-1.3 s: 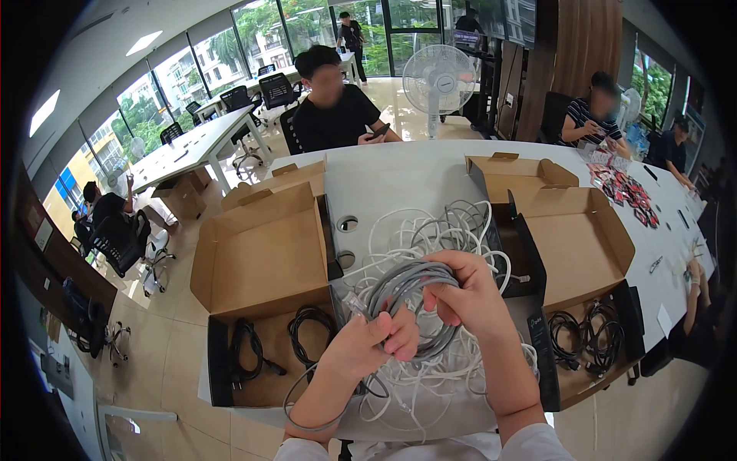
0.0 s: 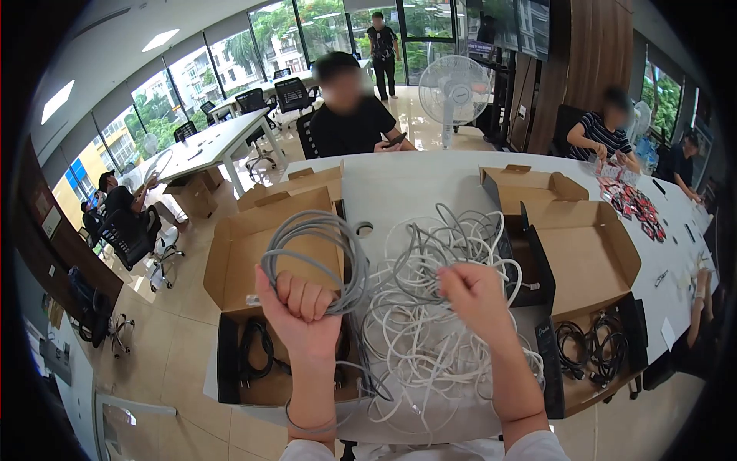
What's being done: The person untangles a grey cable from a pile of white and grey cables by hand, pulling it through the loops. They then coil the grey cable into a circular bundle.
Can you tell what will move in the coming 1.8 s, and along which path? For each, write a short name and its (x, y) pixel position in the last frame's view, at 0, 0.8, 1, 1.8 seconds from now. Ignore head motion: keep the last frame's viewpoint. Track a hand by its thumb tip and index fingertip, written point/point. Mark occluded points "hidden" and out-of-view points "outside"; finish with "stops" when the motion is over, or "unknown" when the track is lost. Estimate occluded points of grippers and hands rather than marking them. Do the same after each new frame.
grey network cable: (320, 259) (209, 281) (216, 275) (255, 258)
left hand: (256, 269)/(282, 306) (165, 308)/(199, 330) (172, 306)/(208, 331) (203, 291)/(238, 319)
right hand: (444, 273)/(450, 294) (616, 211)/(604, 211) (597, 204)/(585, 210) (437, 283)/(427, 264)

